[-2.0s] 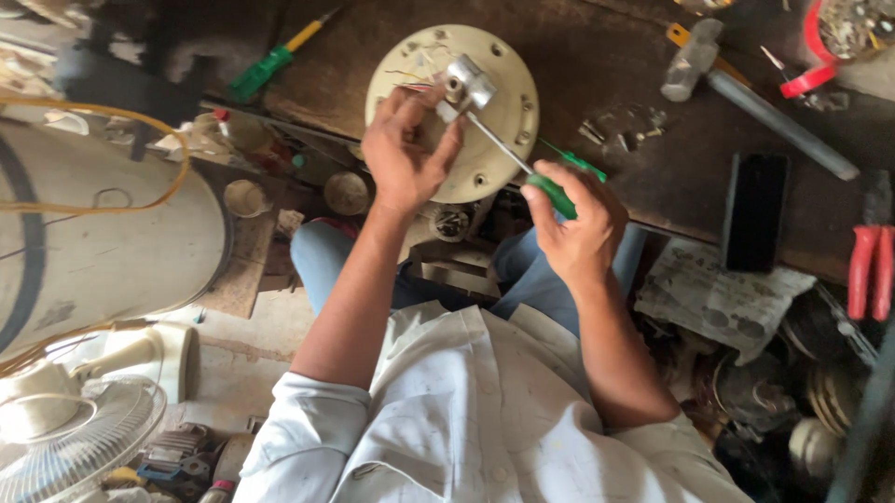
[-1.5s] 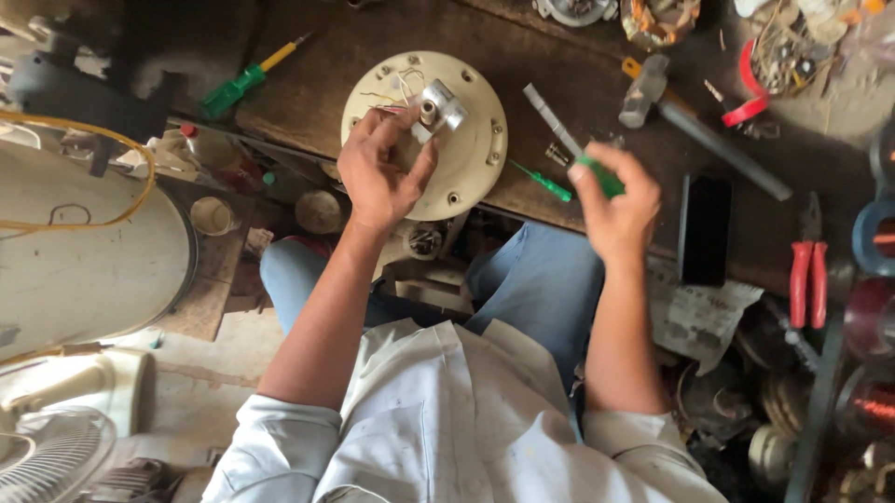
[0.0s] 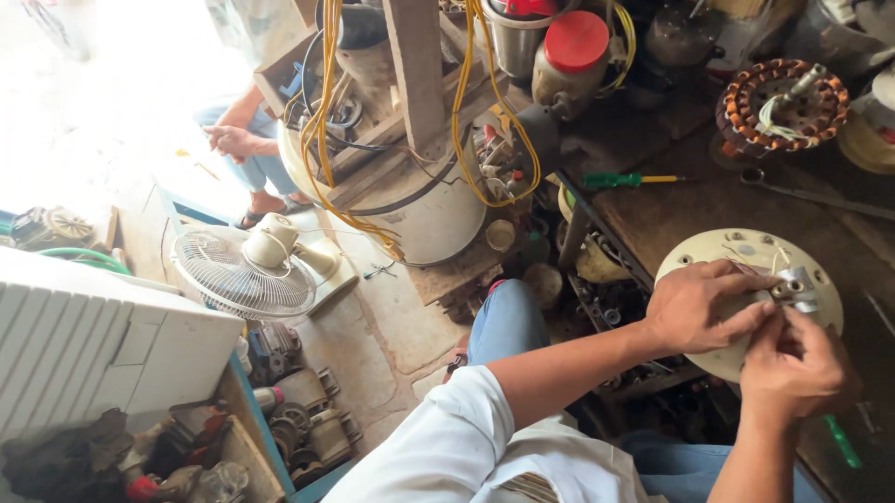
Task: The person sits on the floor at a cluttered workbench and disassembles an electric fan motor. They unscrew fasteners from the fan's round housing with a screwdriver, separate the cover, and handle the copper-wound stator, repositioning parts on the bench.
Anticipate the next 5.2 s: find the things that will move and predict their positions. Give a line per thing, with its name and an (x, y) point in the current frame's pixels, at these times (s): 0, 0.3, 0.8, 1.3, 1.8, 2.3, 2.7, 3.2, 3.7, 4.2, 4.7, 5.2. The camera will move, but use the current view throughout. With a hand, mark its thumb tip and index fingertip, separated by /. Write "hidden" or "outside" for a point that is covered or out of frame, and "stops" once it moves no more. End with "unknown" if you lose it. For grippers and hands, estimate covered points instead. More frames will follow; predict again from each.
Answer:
cream round fan motor housing: (748, 305) (749, 302) (749, 302) (751, 304) (736, 297) (736, 296) (735, 296) (734, 296) (739, 302) (741, 303) (735, 304) (727, 303)
silver metal shaft coupling: (796, 289) (795, 290) (795, 290) (804, 293) (776, 295) (777, 293) (773, 288) (774, 287) (792, 291) (797, 291) (776, 293) (767, 289)
left hand: (768, 313)/(770, 287) (765, 315)/(771, 287) (766, 316)/(771, 289) (772, 319)/(778, 291) (743, 311)/(751, 283) (747, 310)/(756, 282) (744, 308)/(751, 281) (750, 304)/(758, 277) (765, 312)/(772, 283) (768, 310)/(778, 281) (713, 273)/(697, 246) (748, 109)/(756, 82)
right hand: (773, 324)/(776, 318) (775, 325)/(775, 323) (777, 316)/(775, 320) (781, 332)/(777, 329) (753, 323)/(767, 317) (753, 315)/(765, 313) (745, 310)/(758, 309) (751, 312)/(764, 308) (772, 315)/(781, 317) (778, 314)/(783, 317) (756, 316)/(766, 316) (746, 312)/(759, 310)

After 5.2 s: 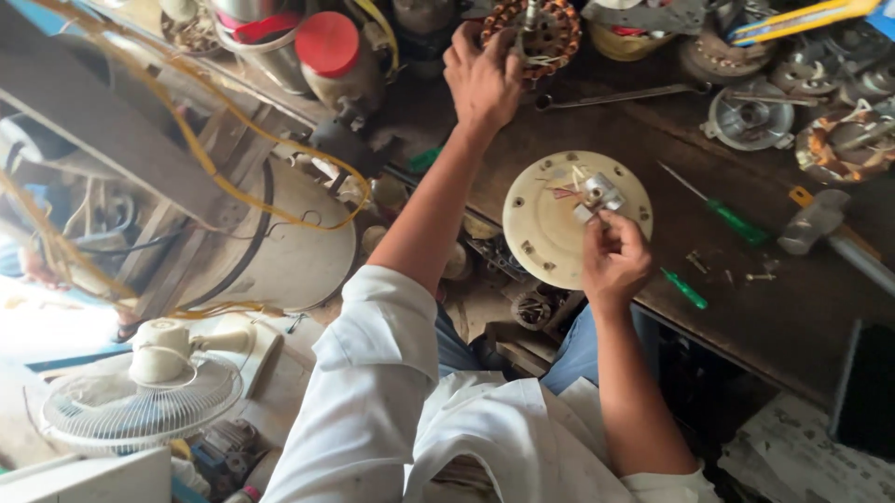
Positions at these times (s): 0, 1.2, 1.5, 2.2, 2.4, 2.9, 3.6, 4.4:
silver metal shaft coupling: (600, 194) (605, 191) (604, 187) (617, 177) stops
left hand: (516, 46)/(512, 20) (574, 227)/(572, 197) (588, 211)/(587, 187) (602, 206)/(593, 194) (602, 205)/(591, 197) (605, 207)/(595, 199) (601, 213)/(591, 202) (602, 214)/(590, 203)
right hand: (593, 221)/(602, 214) (612, 213)/(613, 213) (602, 207)/(607, 207) (616, 210)/(613, 206) (618, 210)/(618, 206) (619, 213)/(618, 211) stops

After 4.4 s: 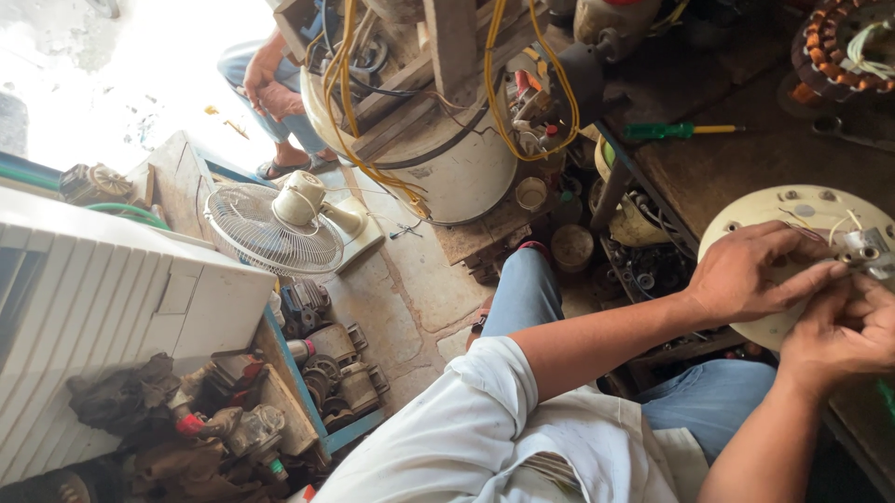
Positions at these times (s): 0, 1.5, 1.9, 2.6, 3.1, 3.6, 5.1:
silver metal shaft coupling: (867, 251) (847, 245) (854, 261) (860, 262) (861, 260) (868, 274) (731, 151)
left hand: (827, 277)/(814, 259) (801, 255)/(785, 250) (823, 255)/(782, 243) (881, 262)/(798, 254) (875, 257)/(777, 256) outside/(781, 271) (729, 171)/(683, 162)
right hand: (834, 289)/(829, 283) (850, 317)/(870, 315) outside (867, 260)/(857, 273) (878, 262)/(868, 266) (894, 260)/(864, 270) (848, 341)/(838, 342)

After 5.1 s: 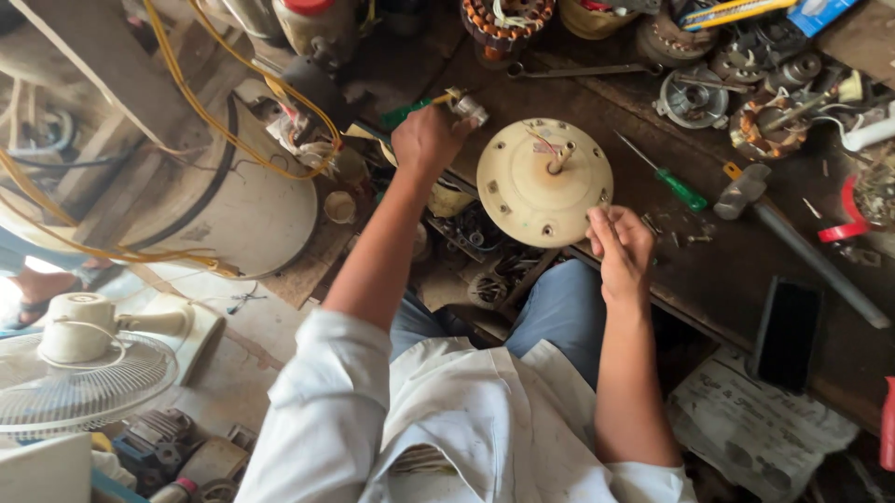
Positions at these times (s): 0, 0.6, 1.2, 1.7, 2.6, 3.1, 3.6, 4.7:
cream round fan motor housing: (544, 182) (560, 181) (554, 177) (550, 172) (536, 172) (522, 175) (517, 175) (525, 173)
left hand: (476, 127)/(443, 132) (568, 168)/(568, 155) (563, 150)/(561, 150) (556, 162)/(543, 181) (558, 189)/(558, 209) (537, 218)/(535, 205) (527, 252)/(507, 257) (568, 142)/(566, 128)
right hand: (596, 216)/(593, 219) (599, 216)/(603, 219) (569, 186)/(591, 168) (551, 181)/(575, 172) (565, 174)/(568, 152) (554, 181)/(570, 155) (542, 171)/(548, 149) (557, 168)/(563, 167)

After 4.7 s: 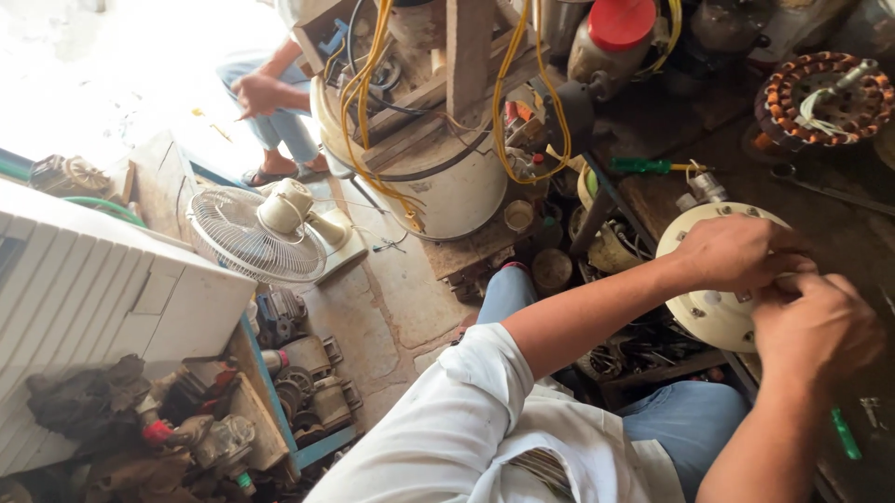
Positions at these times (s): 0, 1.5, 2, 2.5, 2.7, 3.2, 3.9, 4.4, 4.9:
left hand: (809, 270)/(811, 253) (751, 294)/(788, 259) (755, 290)/(801, 257) (771, 278)/(790, 255) (757, 281)/(757, 258) (757, 281)/(751, 271) (773, 289)/(750, 272) (762, 275)/(754, 277) (587, 241)/(608, 261)
right hand: (777, 290)/(785, 292) (727, 313)/(742, 325) (770, 323)/(777, 325) (792, 303)/(794, 301) (772, 305)/(779, 314) (758, 313)/(766, 318) (778, 285)/(786, 284) (753, 300)/(756, 299) (820, 292)/(817, 285)

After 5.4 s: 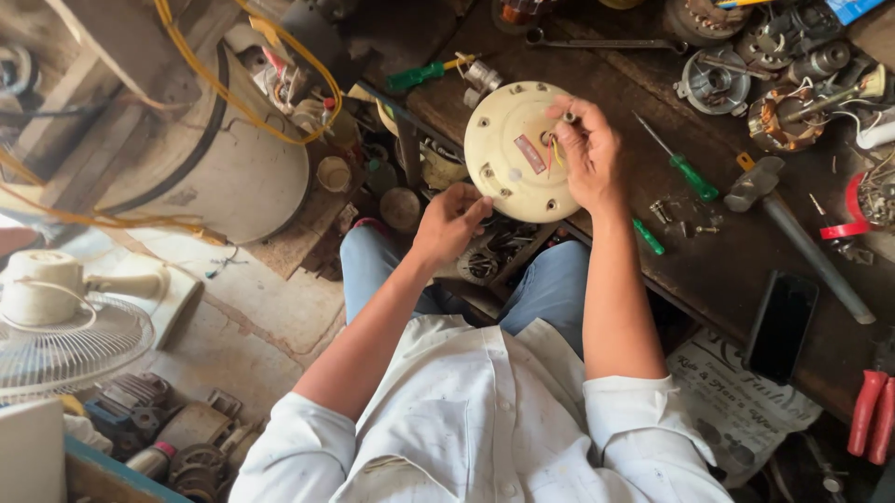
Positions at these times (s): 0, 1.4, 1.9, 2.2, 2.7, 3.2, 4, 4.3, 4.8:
cream round fan motor housing: (531, 151) (563, 129) (571, 152) (567, 164) (541, 160) (516, 143) (565, 117) (552, 127) (545, 146)
left hand: (489, 198)/(487, 201) (600, 160)/(564, 150) (594, 169)/(592, 75) (585, 213)/(584, 102) (556, 199)/(549, 78) (518, 158)/(499, 65) (563, 92)/(544, 68) (569, 108)/(540, 89) (548, 198)/(516, 111)
right hand: (562, 123)/(558, 105) (695, 128)/(648, 142) (693, 144)/(650, 164) (689, 150)/(645, 184) (675, 131)/(630, 162) (653, 133)/(619, 120) (594, 106)/(627, 85) (584, 92)/(580, 71) (552, 84)/(544, 76)

